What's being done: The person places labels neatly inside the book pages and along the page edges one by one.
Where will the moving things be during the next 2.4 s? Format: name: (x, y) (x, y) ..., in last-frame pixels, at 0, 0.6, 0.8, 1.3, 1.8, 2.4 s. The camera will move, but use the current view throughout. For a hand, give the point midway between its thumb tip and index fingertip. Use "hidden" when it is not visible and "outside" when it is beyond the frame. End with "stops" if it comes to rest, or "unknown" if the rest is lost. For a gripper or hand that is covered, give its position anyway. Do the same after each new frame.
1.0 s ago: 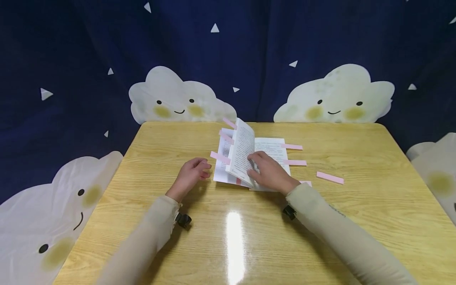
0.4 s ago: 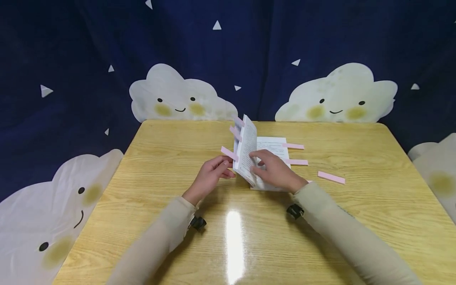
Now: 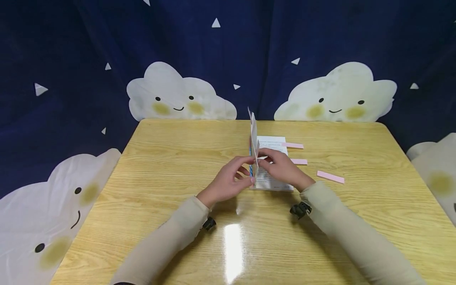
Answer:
left hand: (257, 168) (263, 171) (260, 171) (259, 172) (260, 177) (259, 181)
right hand: (256, 157) (259, 159) (266, 159) (274, 163) (281, 171) (284, 179)

